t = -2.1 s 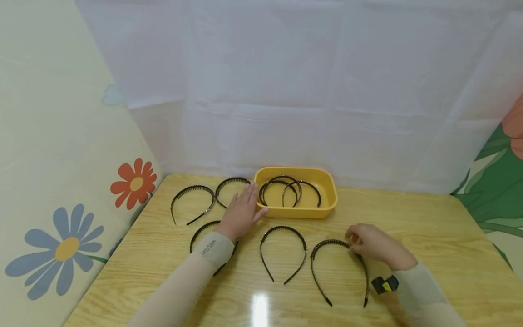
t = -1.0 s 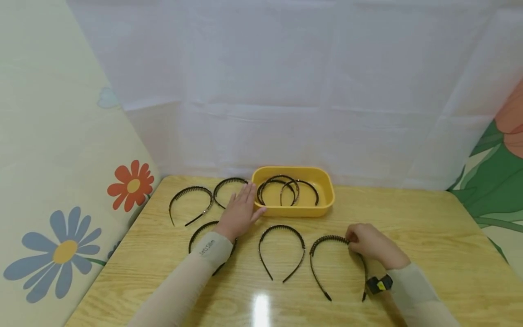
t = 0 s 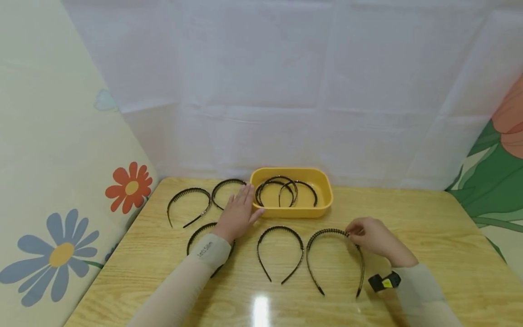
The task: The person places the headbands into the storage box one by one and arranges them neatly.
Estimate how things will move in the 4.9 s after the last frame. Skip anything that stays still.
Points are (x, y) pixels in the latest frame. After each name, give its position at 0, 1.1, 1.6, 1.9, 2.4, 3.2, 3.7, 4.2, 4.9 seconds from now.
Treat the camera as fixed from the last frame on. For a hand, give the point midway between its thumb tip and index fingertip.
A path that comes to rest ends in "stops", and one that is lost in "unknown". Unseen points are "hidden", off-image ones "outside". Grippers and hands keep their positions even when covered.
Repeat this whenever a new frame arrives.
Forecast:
black toothed headband: (335, 259) (327, 221) (321, 208) (317, 200) (312, 187) (305, 178) (302, 181) (298, 185) (299, 187)
right hand: (329, 234) (333, 206) (329, 196) (325, 190) (321, 183) (312, 181) (307, 183) (303, 185) (301, 186)

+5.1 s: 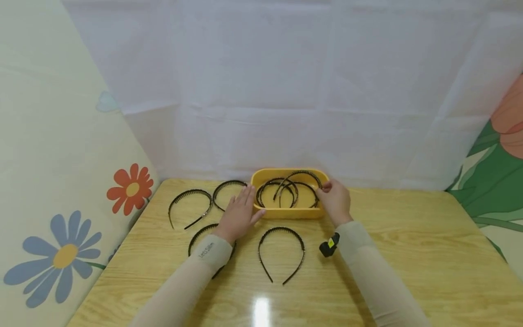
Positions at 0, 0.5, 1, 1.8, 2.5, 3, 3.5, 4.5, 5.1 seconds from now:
black toothed headband: (281, 253) (281, 253) (281, 253) (281, 253) (282, 254) (285, 256) (287, 257) (292, 248) (295, 236)
right hand: (301, 188) (301, 189) (299, 191) (282, 220) (284, 241) (287, 242) (286, 239) (291, 227) (297, 216)

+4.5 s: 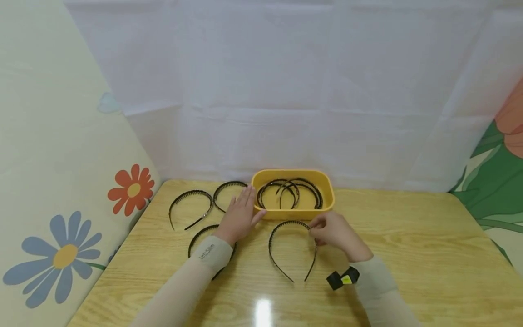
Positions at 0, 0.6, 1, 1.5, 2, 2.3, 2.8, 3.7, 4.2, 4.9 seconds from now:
black toothed headband: (293, 249) (295, 237) (297, 226) (296, 214) (297, 200) (295, 188) (294, 182) (284, 186) (282, 189) (280, 192)
right hand: (291, 228) (297, 217) (299, 211) (301, 204) (302, 194) (299, 187) (296, 183) (285, 184) (282, 187) (278, 191)

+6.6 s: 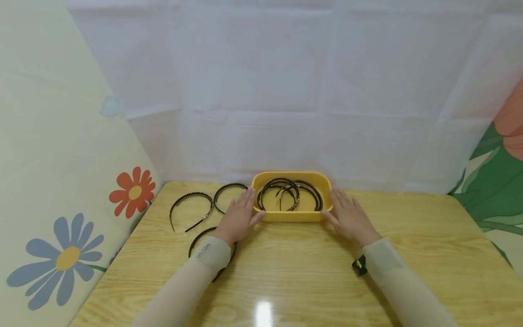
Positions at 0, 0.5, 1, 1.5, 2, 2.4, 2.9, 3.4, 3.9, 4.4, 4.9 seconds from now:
black toothed headband: (212, 253) (212, 253) (212, 253) (214, 256) (218, 261) (226, 256) (236, 255) (246, 255) (260, 249) (270, 238) (277, 214)
left hand: (243, 199) (219, 198) (202, 216) (201, 226) (196, 237) (202, 234) (211, 232) (222, 229) (233, 224) (239, 217) (242, 197)

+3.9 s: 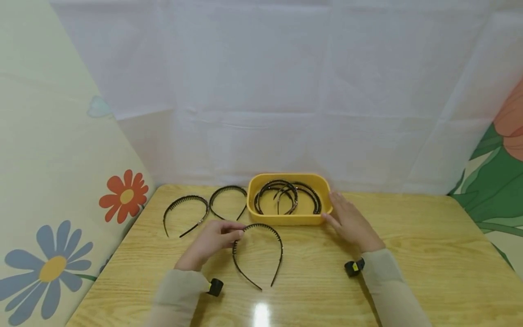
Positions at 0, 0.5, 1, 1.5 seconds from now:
black toothed headband: (257, 254) (269, 243) (275, 217) (274, 190)
left hand: (229, 229) (235, 221) (239, 201) (236, 184)

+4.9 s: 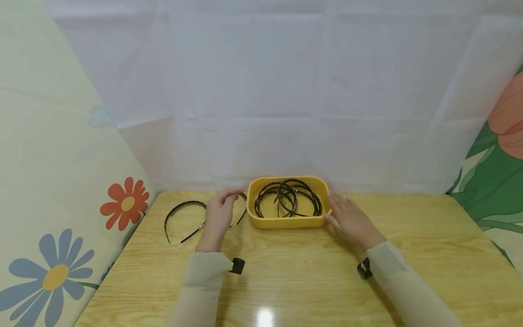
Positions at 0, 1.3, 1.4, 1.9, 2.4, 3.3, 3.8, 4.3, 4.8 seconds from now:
black toothed headband with silver trim: (186, 222) (186, 222) (186, 222) (186, 223) (180, 223) (182, 214) (191, 202) (208, 195) (228, 193)
left hand: (223, 191) (184, 216) (185, 218) (187, 228) (182, 223) (163, 205) (165, 194) (174, 191) (191, 191)

